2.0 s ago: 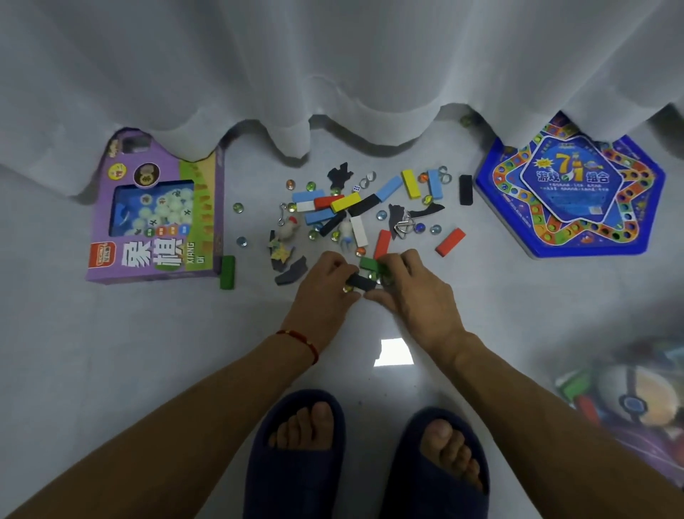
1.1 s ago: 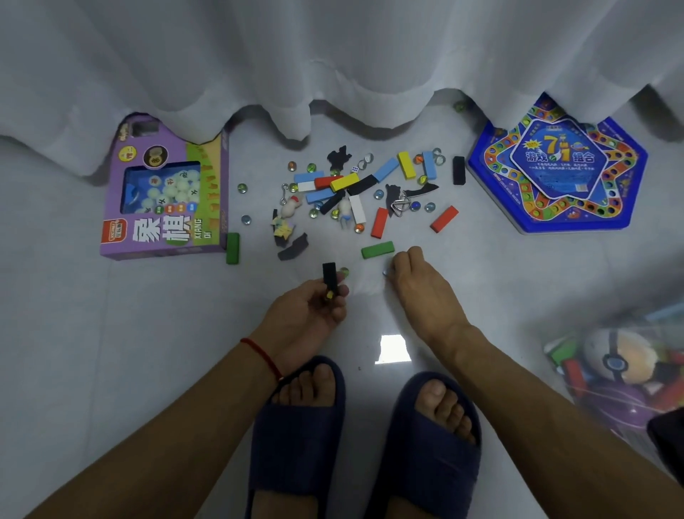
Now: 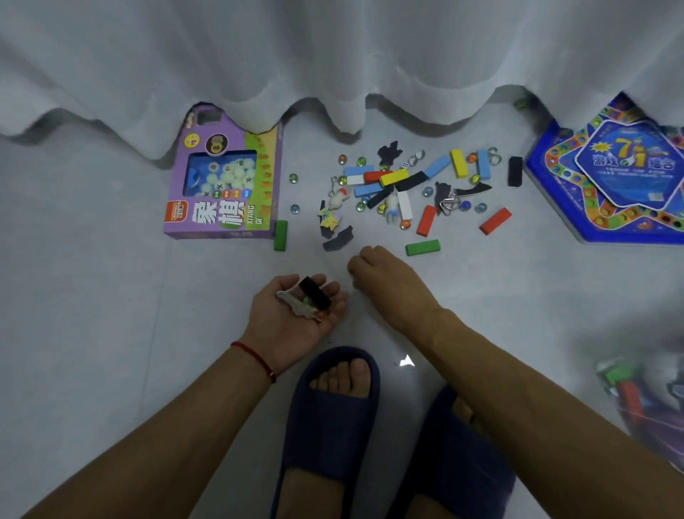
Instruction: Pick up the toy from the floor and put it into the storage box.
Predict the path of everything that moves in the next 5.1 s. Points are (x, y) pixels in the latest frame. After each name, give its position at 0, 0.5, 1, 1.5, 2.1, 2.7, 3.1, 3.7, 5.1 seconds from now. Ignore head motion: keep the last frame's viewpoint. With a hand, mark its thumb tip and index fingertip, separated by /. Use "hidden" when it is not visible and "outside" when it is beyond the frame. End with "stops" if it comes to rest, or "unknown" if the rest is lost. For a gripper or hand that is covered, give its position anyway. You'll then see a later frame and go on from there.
black block: (314, 293) (394, 274) hidden hidden hidden hidden hidden hidden hidden
green block: (422, 247) (481, 250) hidden hidden hidden hidden hidden hidden hidden
green block: (280, 235) (280, 235) (280, 235) (280, 235) (283, 222) hidden hidden hidden (407, 228)
red and white blocks: (416, 213) (416, 213) (416, 213) (416, 213) (416, 213) (407, 211) hidden hidden (508, 199)
dark gray flat toy piece: (339, 240) (339, 240) (339, 240) (339, 240) (339, 240) (346, 234) (355, 245) (357, 252) (405, 190)
left hand: (302, 279)/(326, 282) (373, 254)/(414, 265) unknown
right hand: (367, 282)/(360, 274) (468, 244)/(467, 237) outside (660, 332)/(629, 329) (437, 223)/(450, 184) (388, 219)/(416, 187) (382, 219)/(400, 197) (396, 217)/(402, 202) (512, 182)/(491, 178)

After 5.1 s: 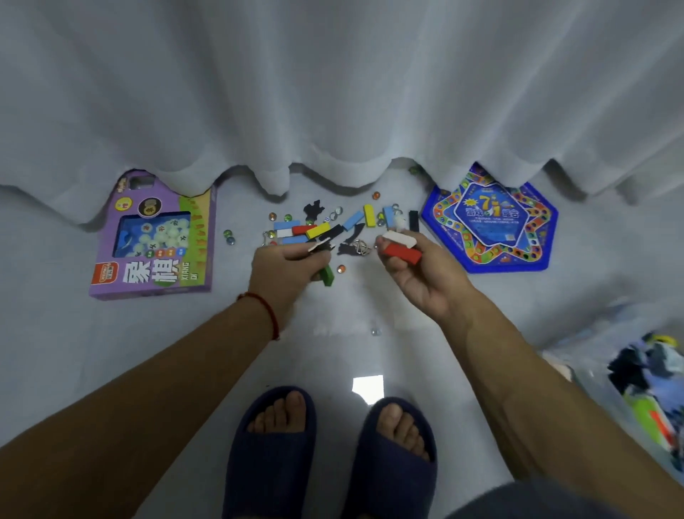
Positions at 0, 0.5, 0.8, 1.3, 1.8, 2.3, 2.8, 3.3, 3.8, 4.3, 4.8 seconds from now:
green block: (326, 275) (673, 420) hidden hidden hidden hidden hidden hidden hidden hidden hidden
red and white blocks: (401, 247) outside hidden hidden hidden hidden hidden hidden hidden hidden hidden
red block: (403, 262) (403, 262) (403, 262) (403, 262) (401, 263) (380, 263) (393, 275) (407, 288) (422, 302) outside hidden
dark gray flat toy piece: (320, 245) (606, 318) hidden hidden hidden hidden hidden hidden hidden hidden hidden
dark flat keychain charm: (353, 248) (353, 248) (353, 248) (353, 248) (353, 248) (353, 248) (353, 248) (347, 247) (412, 272) outside hidden
left hand: (326, 255)/(324, 249) (621, 348)/(593, 318) unknown
right hand: (400, 235)/(387, 232) outside outside (392, 396)/(389, 373) (407, 289)/(404, 262) (388, 254)/(380, 252) (372, 237)/(370, 247) (352, 253)/(360, 241) (416, 274)/(406, 282) outside outside

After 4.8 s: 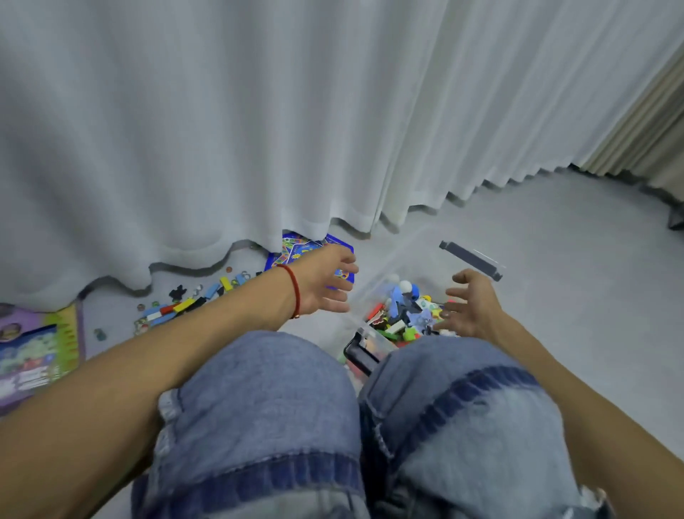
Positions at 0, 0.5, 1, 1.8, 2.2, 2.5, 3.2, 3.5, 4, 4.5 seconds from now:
black block: (260, 278) (260, 278) (260, 278) (260, 278) (260, 278) (260, 278) (260, 278) (258, 274) (267, 268) (277, 261)
handful of glass marbles: hidden hidden hidden hidden hidden hidden (194, 307) (197, 306) (194, 303) (229, 284)
left hand: (355, 258)/(360, 274) (219, 280)/(226, 285) (155, 279)/(167, 265) (125, 270)/(135, 244) (191, 274)/(194, 259) (194, 267)/(197, 267) (199, 291)/(206, 287) (199, 293)/(211, 291) (192, 289)/(207, 290) (230, 265)/(249, 271)
right hand: (450, 279)/(440, 291) (315, 277)/(313, 283) (263, 246)/(257, 235) (251, 256)/(249, 254) (234, 263)/(236, 263) (229, 269)/(227, 270) (189, 284)/(191, 293) (259, 276)/(254, 266) (255, 287)/(246, 270) (267, 254)/(268, 261)

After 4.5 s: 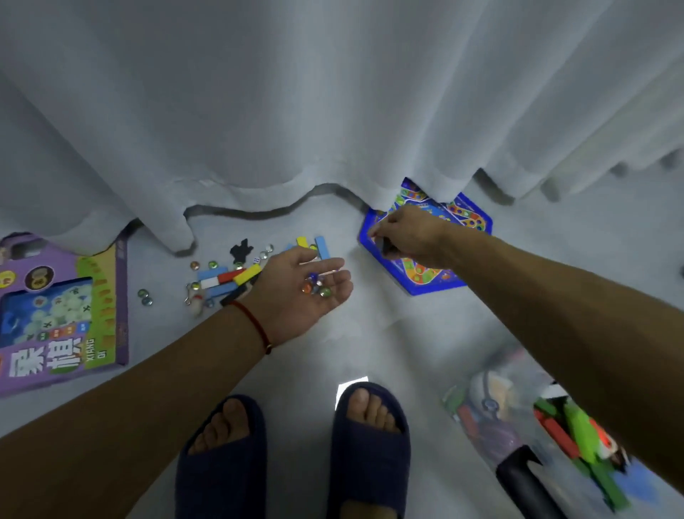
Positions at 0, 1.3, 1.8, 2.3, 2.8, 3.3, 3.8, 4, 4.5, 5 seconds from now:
light blue block: (322, 247) (322, 247) hidden hidden hidden (246, 322) (250, 311) (261, 317) (478, 293) hidden
left hand: (320, 254)/(347, 266) (210, 365)/(201, 349) (272, 315)/(248, 290) (275, 309)/(273, 308) (268, 330)/(279, 326) (249, 303)/(263, 304) (244, 292)/(258, 297) (258, 298)/(270, 304) (516, 290)/(527, 308) (530, 344)/(522, 341)
right hand: (374, 233)/(375, 243) (326, 303)/(331, 277) (308, 256)/(306, 232) (330, 286)/(326, 264) (262, 319)/(253, 309) (279, 267)/(276, 251) (309, 269)/(310, 254) (323, 287)/(319, 270) (580, 294)/(561, 275) (665, 407)/(626, 391)

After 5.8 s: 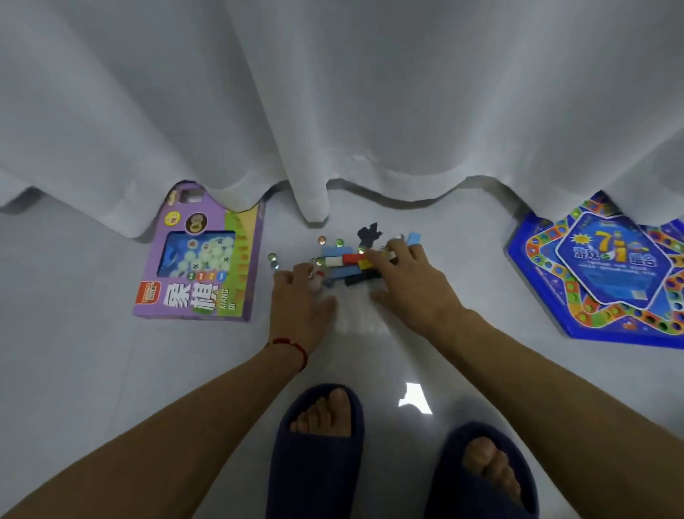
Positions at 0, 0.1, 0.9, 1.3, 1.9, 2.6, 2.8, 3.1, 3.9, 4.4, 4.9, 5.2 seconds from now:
bunch of yellow, red and black blocks: (362, 265) (361, 266) (383, 263) (457, 275) outside hidden hidden hidden hidden hidden hidden hidden
metal key clasp: hidden hidden hidden (316, 278) (316, 278) (316, 278) (316, 278) (316, 278) (342, 304) (359, 320) (357, 313) (349, 317)
handful of glass marbles: (274, 260) (274, 260) (274, 260) (274, 260) (274, 260) (274, 260) hidden hidden hidden (310, 327) (313, 332) (311, 334)
left hand: (334, 296)/(312, 267) (341, 293)/(318, 255) (322, 284)/(319, 275) (375, 279)/(380, 280) outside (273, 330)/(272, 305) (276, 285)/(274, 259) (294, 257)/(286, 246) (296, 296)/(303, 293) (307, 314)/(315, 313) (314, 314)/(323, 314) (312, 311)/(325, 317)
right hand: (373, 292)/(370, 250) (360, 288)/(359, 245) (380, 277)/(372, 260) (453, 262)/(451, 253) unknown

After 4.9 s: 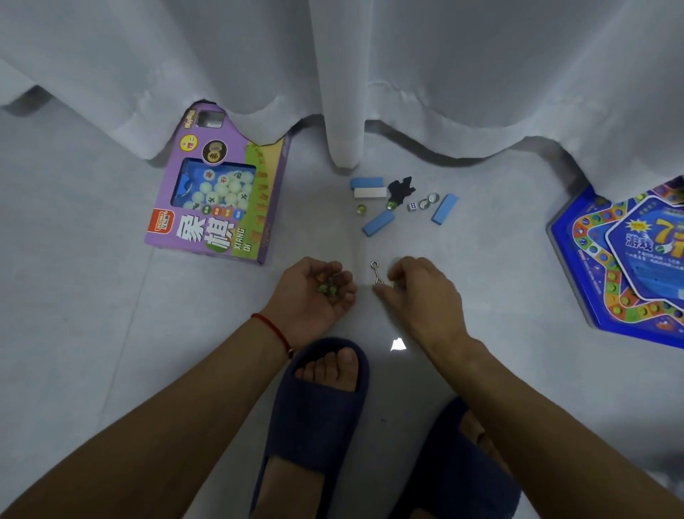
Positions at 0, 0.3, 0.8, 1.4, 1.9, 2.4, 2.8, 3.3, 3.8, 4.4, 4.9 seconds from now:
light blue block: (377, 223) (377, 223) (377, 223) (444, 257) (530, 302) outside hidden hidden hidden hidden hidden
blue and white blocks: (369, 187) (369, 187) (369, 187) (369, 187) (369, 187) (369, 187) (369, 187) (369, 187) (375, 198) (383, 212) (395, 280)
metal key clasp: (376, 273) (367, 275) (332, 275) (320, 265) (429, 296) hidden hidden hidden hidden hidden hidden
handful of glass marbles: (328, 286) (327, 288) (331, 283) (321, 270) (428, 299) hidden hidden hidden hidden hidden hidden
left hand: (332, 268)/(342, 269) (330, 264)/(344, 272) (333, 256)/(352, 261) (320, 243)/(332, 251) (438, 267)/(461, 281) unknown
right hand: (376, 283)/(392, 276) (372, 280)/(382, 280) (341, 276)/(353, 276) (381, 231)/(370, 222) (527, 283)/(524, 290) outside outside (456, 271)/(460, 237) (407, 203)/(429, 184) (426, 228)/(431, 228) (421, 281)/(426, 280)

